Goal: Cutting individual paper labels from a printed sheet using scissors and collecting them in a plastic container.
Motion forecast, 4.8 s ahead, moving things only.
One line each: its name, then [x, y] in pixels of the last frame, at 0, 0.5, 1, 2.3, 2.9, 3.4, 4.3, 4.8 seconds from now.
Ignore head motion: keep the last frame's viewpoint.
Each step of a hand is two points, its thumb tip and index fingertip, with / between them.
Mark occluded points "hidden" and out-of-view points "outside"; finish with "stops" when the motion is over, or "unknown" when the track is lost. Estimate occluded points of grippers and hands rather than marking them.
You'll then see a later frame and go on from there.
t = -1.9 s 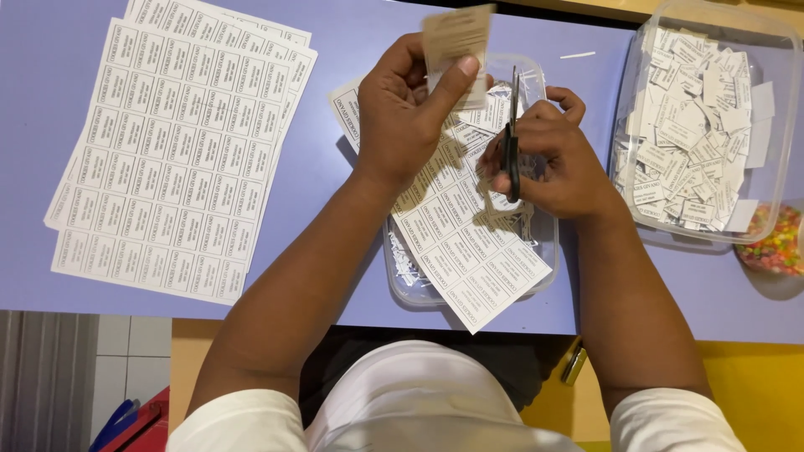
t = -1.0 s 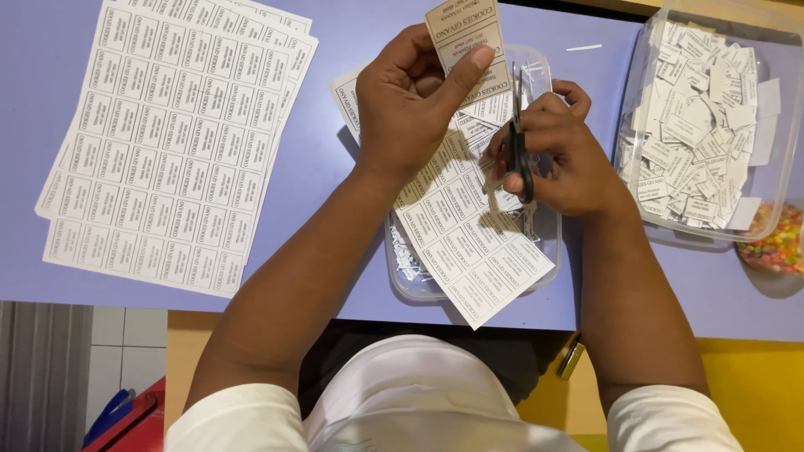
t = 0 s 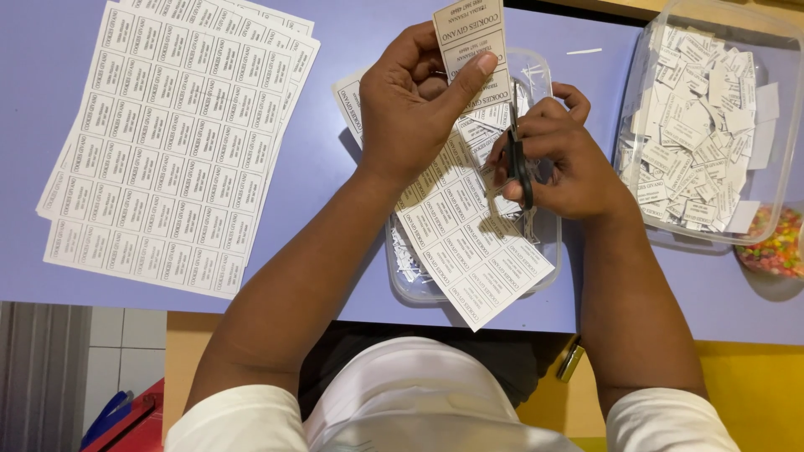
small strip of printed labels: [474, 56] [477, 56] [476, 56] [477, 56] [478, 56] [475, 54] [486, 64] [490, 69]
left hand: [488, 63]/[469, 31] [491, 66]/[473, 35] [491, 67]/[473, 35] [492, 68]/[472, 35] [492, 69]/[472, 36] [490, 65]/[470, 33] [498, 75]/[482, 39] [503, 81]/[487, 47]

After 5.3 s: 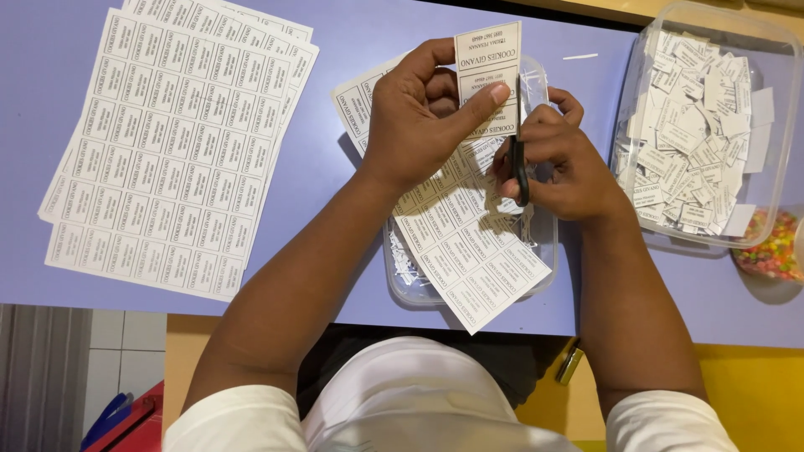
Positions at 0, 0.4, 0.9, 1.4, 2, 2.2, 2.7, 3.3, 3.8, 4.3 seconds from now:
small strip of printed labels: [489, 82] [484, 75] [489, 82] [488, 81] [497, 95] [495, 92] [503, 104] [505, 108] [503, 108] [509, 116]
left hand: [500, 92]/[485, 60] [496, 84]/[480, 55] [502, 92]/[483, 59] [501, 92]/[483, 58] [507, 105]/[492, 63] [509, 103]/[492, 69] [513, 117]/[500, 75] [516, 118]/[506, 81] [516, 119]/[506, 81] [519, 128]/[511, 92]

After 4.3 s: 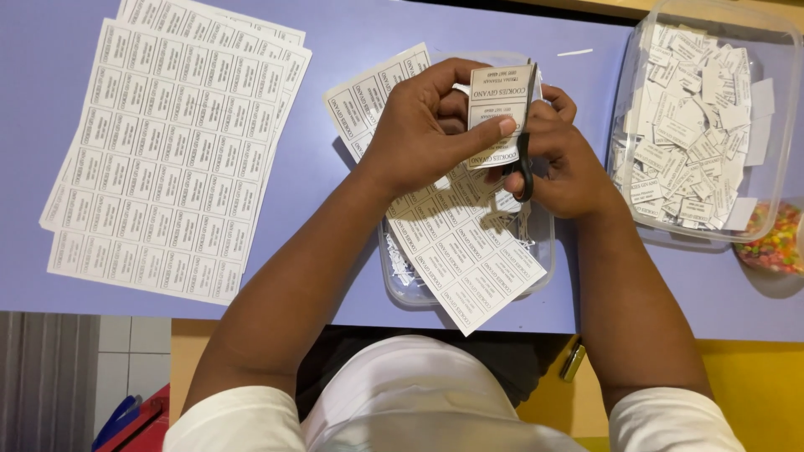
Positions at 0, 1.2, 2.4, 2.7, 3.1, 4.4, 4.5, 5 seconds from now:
black-handled scissors: [524, 134] [533, 118] [523, 128] [516, 138] stops
small strip of printed labels: [499, 116] [489, 95] [464, 63] [470, 64] [476, 76] [467, 70] [466, 69] [474, 76]
left hand: [509, 128]/[500, 92] [488, 97]/[470, 92] [487, 87]/[475, 64] [493, 92]/[480, 69] [500, 97]/[482, 89] [494, 92]/[479, 79] [492, 91]/[477, 79] [498, 98]/[478, 87]
right hand: [502, 184]/[486, 179] [505, 162]/[488, 157] [503, 180]/[484, 164] [502, 192]/[483, 175] [504, 191]/[484, 173] [501, 190]/[487, 181] stops

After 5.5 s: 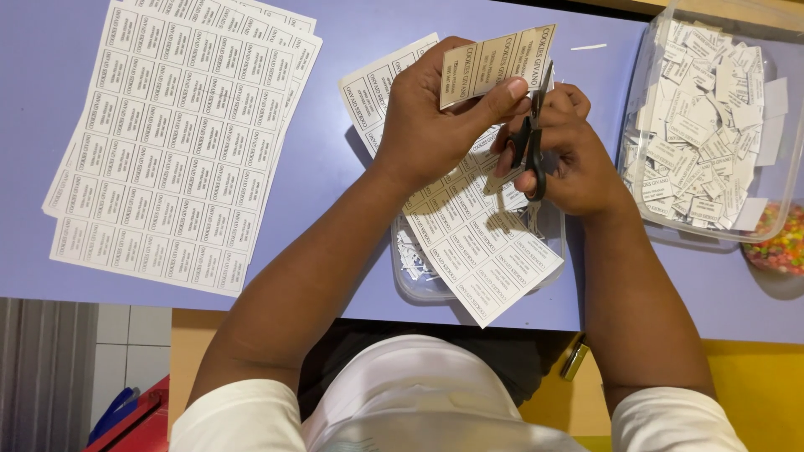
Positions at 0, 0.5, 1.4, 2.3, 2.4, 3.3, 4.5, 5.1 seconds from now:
small strip of printed labels: [495, 65] [494, 64] [492, 63] [494, 66] [494, 66] [492, 67] [499, 77] [499, 81]
left hand: [518, 88]/[500, 75] [521, 88]/[500, 78] [523, 87]/[504, 73] [522, 89]/[503, 76] [520, 90]/[500, 76] [522, 90]/[503, 82] [529, 102]/[511, 89] [532, 107]/[511, 87]
right hand: [519, 189]/[499, 175] [513, 183]/[504, 179] [523, 187]/[500, 177] [520, 190]/[500, 175] [520, 191]/[499, 177] [512, 184]/[499, 180] [509, 177]/[504, 176] [505, 172]/[503, 172]

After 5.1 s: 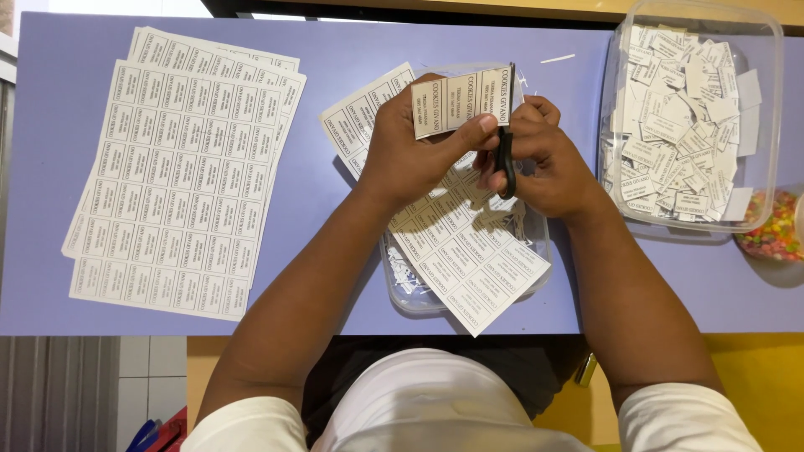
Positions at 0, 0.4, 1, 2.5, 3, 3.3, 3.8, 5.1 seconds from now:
black-handled scissors: [506, 133] [504, 135] [493, 145] [492, 147] [499, 140] stops
small strip of printed labels: [461, 102] [461, 92] [446, 80] [455, 70] [476, 81] [475, 81] [475, 83] [479, 96]
left hand: [493, 123]/[474, 106] [479, 109]/[472, 98] [463, 91]/[447, 72] [450, 84]/[453, 66] [468, 94]/[469, 80] [468, 94]/[463, 95] [469, 97]/[469, 81] [475, 105]/[477, 80]

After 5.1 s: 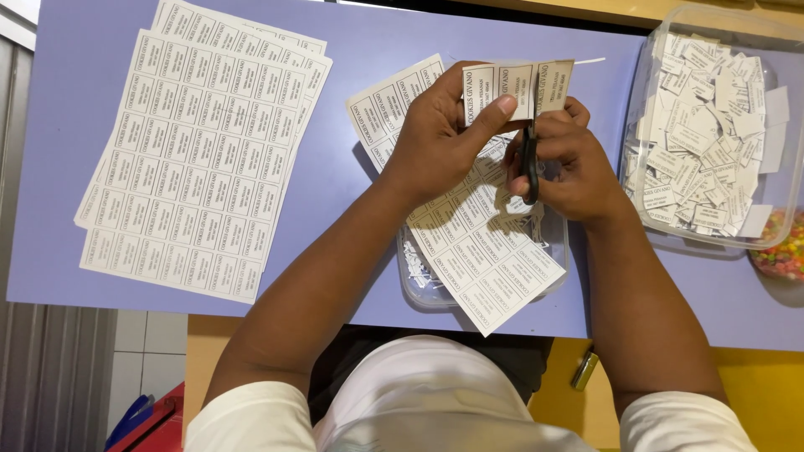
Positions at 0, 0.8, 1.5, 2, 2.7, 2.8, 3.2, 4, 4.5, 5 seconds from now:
small strip of printed labels: [515, 93] [506, 104] [503, 107] [492, 107] [472, 86] [474, 77] [483, 63] [493, 80] stops
left hand: [511, 102]/[514, 77] [513, 103]/[484, 140] [511, 105]/[492, 137] [509, 102]/[496, 127] [500, 96]/[494, 88] [501, 96]/[496, 81] [492, 87]/[495, 77] [508, 105]/[507, 83] stops
right hand: [505, 189]/[512, 184] [505, 195]/[510, 184] [503, 194]/[511, 184] [502, 189]/[514, 185] [500, 188]/[509, 185] [501, 192]/[503, 176] [500, 197]/[502, 182] [509, 202]/[507, 186] stops

